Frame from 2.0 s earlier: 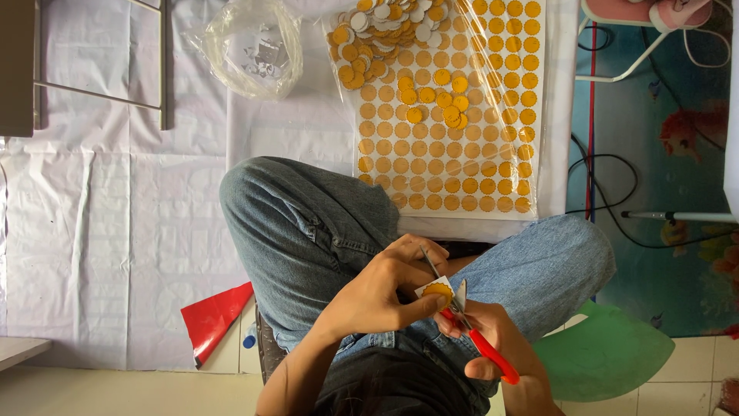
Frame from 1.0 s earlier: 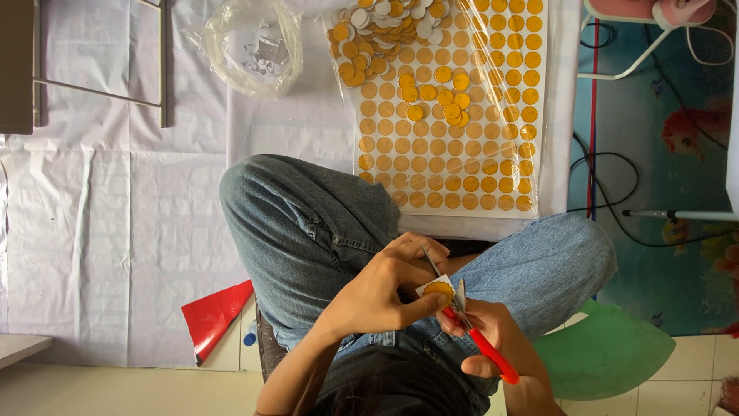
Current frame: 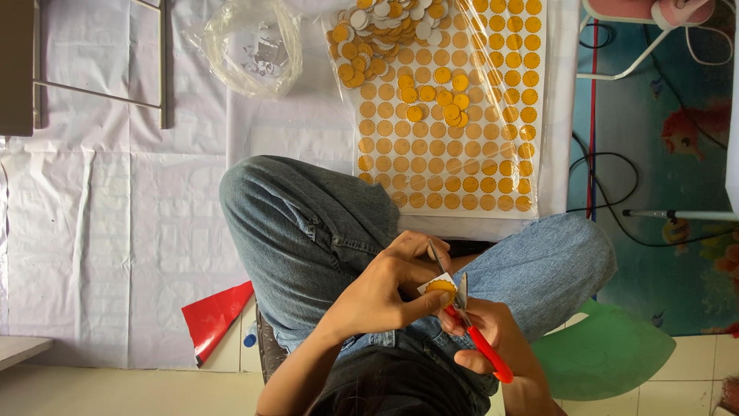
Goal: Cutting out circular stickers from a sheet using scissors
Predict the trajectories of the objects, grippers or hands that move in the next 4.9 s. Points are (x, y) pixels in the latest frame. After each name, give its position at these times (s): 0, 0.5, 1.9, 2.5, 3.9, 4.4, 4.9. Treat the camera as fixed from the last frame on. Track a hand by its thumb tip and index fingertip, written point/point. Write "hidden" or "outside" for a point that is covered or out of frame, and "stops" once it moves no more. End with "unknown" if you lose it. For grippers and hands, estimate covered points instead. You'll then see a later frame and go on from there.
yellow round sticker on a white paper piece: (440, 289) (442, 286) (455, 280) (454, 267) (447, 273) stops
left hand: (452, 295)/(452, 310) (454, 293)/(455, 309) (465, 288)/(464, 296) (435, 243)/(437, 276) (449, 284)/(435, 294) (448, 287)/(434, 297) (446, 290)/(439, 297)
right hand: (455, 356)/(452, 333) (453, 351)/(446, 325) (453, 335)/(463, 327) (444, 327)/(458, 320) (461, 352)/(437, 297) (461, 351)/(448, 317) (463, 353)/(453, 320)

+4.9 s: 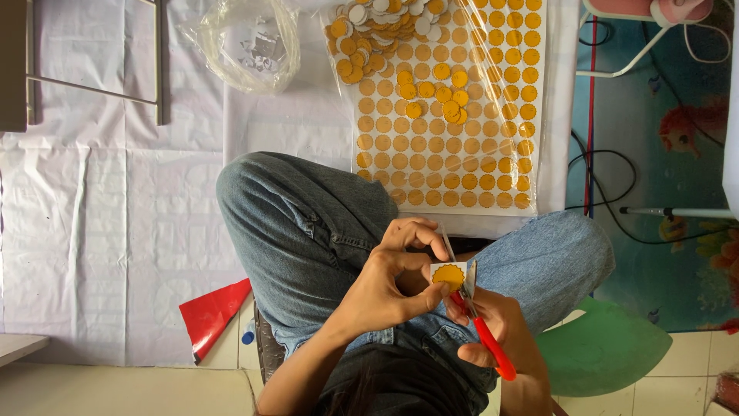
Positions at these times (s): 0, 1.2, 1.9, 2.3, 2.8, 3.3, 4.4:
yellow round sticker on a white paper piece: (448, 275) (454, 274) (460, 275) (458, 277) (463, 278) (458, 269) (456, 273)
left hand: (446, 287)/(439, 295) (457, 286)/(444, 294) (464, 288)/(459, 295) (462, 289)/(461, 294) (466, 292)/(464, 294) (449, 271)/(447, 279) (447, 279)/(440, 286)
right hand: (463, 350)/(452, 318) (456, 340)/(457, 319) (456, 336)/(455, 315) (454, 335)/(455, 316) (453, 332)/(456, 312) (453, 338)/(455, 319) (463, 350)/(447, 312)

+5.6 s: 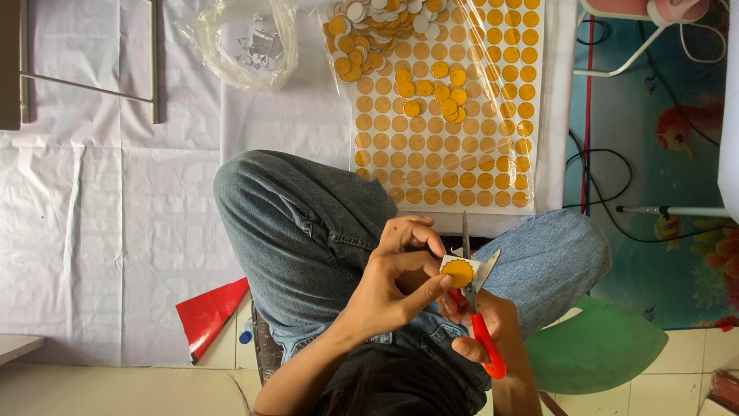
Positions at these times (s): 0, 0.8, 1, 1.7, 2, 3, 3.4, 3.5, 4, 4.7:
yellow round sticker on a white paper piece: (458, 273) (457, 270) (457, 270) (467, 278) (476, 280) (457, 266) (447, 264) (447, 263) (450, 268) (456, 270)
left hand: (449, 279)/(444, 288) (449, 276)/(443, 286) (450, 277)/(445, 287) (461, 287)/(453, 299) (471, 292)/(463, 304) (448, 264)/(441, 274) (460, 272)/(448, 270) (460, 273)/(448, 267) (458, 278)/(445, 284) (463, 281)/(452, 288)
right hand: (454, 339)/(453, 316) (452, 334)/(451, 313) (451, 333)/(452, 315) (454, 335)/(453, 312) (456, 333)/(458, 315) (440, 324)/(450, 316) (436, 316)/(438, 301) (435, 320)/(436, 300) (449, 346)/(441, 317) (451, 348)/(441, 307)

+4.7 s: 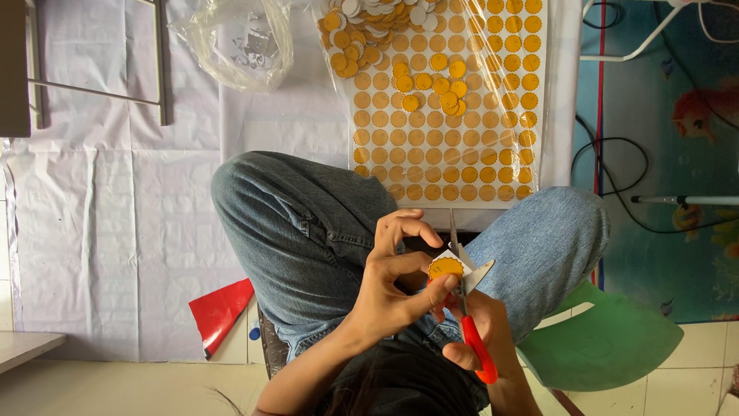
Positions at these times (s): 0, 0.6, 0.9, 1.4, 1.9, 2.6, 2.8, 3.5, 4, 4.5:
yellow round sticker on a white paper piece: (447, 268) (443, 269) (448, 271) (446, 271) (447, 274) (447, 276) (447, 276) (450, 279) (454, 277) (457, 282)
right hand: (445, 347)/(438, 304) (445, 347)/(442, 311) (447, 345)/(448, 312) (449, 348)/(442, 302) (446, 347)/(446, 310) (447, 348)/(448, 315) (446, 348)/(449, 317) (444, 344)/(457, 323) (447, 340)/(453, 316) (448, 342)/(453, 322)

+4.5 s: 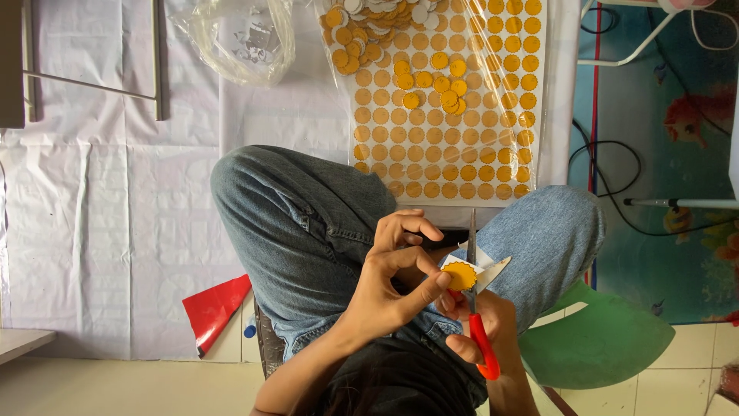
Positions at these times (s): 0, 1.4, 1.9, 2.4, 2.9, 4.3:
red-handled scissors: (472, 296) (471, 295) (463, 296) (455, 291) (451, 292) (433, 219)
yellow round sticker on a white paper piece: (460, 275) (461, 276) (451, 267) (440, 260) (436, 265) (426, 202)
left hand: (447, 275)/(443, 288) (450, 276)/(443, 289) (436, 261)/(432, 266) (455, 270)/(443, 264) (456, 277)/(442, 273) (409, 200)/(409, 204)
right hand: (449, 335)/(453, 317) (445, 326)/(455, 312) (440, 326)/(448, 319) (432, 316)/(438, 302) (431, 321)/(434, 306) (411, 241)/(416, 229)

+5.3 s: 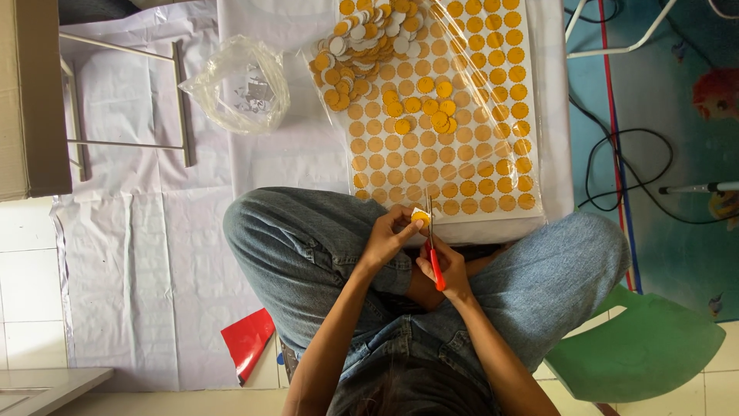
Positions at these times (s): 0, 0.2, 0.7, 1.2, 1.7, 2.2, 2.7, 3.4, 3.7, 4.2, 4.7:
red-handled scissors: (432, 238) (431, 237) (441, 258) (441, 288) (437, 304) (474, 313) (487, 230) (474, 227) (475, 227) (475, 227) (479, 243)
yellow round sticker on a white paper piece: (420, 218) (420, 218) (424, 238) (421, 261) (391, 242) hidden hidden hidden hidden hidden (445, 246)
left hand: (429, 222)/(426, 220) (426, 223)/(422, 223) (440, 250)/(433, 250) (428, 269)/(421, 275) (399, 249)/(391, 256) (395, 248)/(399, 251) (406, 233)/(406, 212) (431, 257)/(436, 257) (442, 265)/(444, 261) (438, 254)/(444, 258) (425, 240)/(422, 229)
right hand: (417, 260)/(421, 232) (417, 259)/(419, 234) (426, 292)/(418, 263) (439, 335)/(419, 291) (437, 354)/(412, 298) (470, 361)/(444, 298) (464, 248)/(474, 223) (450, 239)/(461, 220) (451, 240)/(461, 221) (452, 239)/(463, 219) (448, 257)/(464, 229)

